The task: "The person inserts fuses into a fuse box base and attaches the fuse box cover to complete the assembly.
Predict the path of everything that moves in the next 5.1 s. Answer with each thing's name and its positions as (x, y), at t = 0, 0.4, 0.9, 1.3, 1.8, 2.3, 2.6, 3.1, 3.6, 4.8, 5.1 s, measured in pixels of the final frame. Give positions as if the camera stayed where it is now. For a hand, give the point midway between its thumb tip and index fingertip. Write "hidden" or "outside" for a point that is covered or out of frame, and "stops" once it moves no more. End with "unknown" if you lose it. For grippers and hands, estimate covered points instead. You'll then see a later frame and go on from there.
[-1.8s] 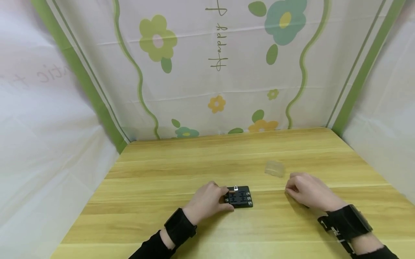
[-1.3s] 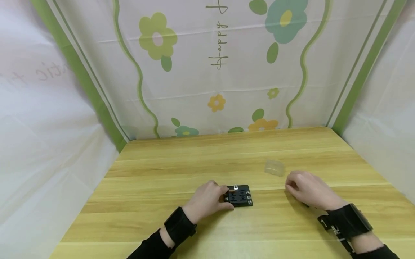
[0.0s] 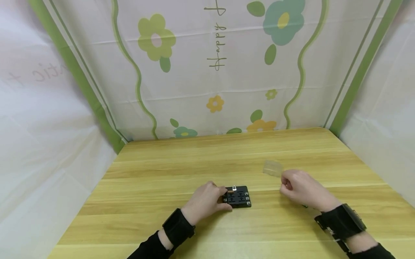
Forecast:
orange-red blade fuse: (282, 184) (278, 183) (272, 183) (265, 184) (249, 189) (242, 190) (235, 191) hidden hidden hidden hidden
right hand: (286, 187) (280, 185) (274, 185) (267, 187) (251, 192) (243, 193) (237, 194) (232, 196) (230, 198) stops

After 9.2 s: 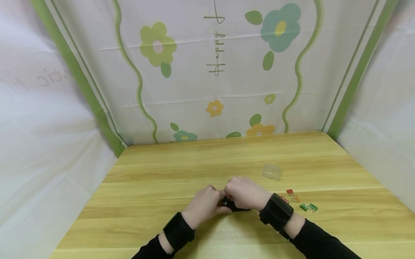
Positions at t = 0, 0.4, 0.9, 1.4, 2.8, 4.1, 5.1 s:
right hand: (236, 198) (235, 198) (236, 197) (236, 199) (231, 199) (244, 192) (261, 193)

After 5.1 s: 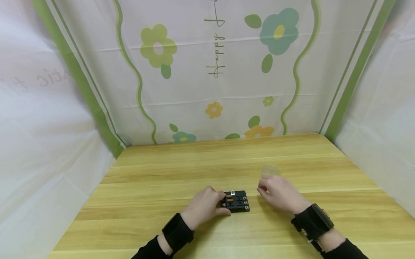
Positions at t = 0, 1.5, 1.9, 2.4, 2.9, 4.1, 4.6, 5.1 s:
right hand: (260, 193) (290, 190) (289, 192) (288, 194) (288, 195) (289, 194) (288, 191) (287, 190)

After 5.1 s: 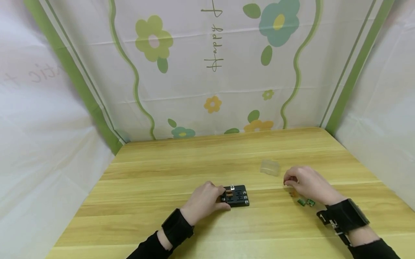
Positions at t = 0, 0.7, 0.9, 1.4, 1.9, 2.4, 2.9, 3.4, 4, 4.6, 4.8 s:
red blade fuse: (285, 183) (283, 180) (281, 180) (268, 180) (258, 182) (246, 185) (235, 186) (229, 192) (228, 196) stops
right hand: (287, 185) (283, 182) (281, 182) (268, 181) (258, 184) (246, 186) (235, 190) (231, 194) (228, 198) (228, 203) (228, 204)

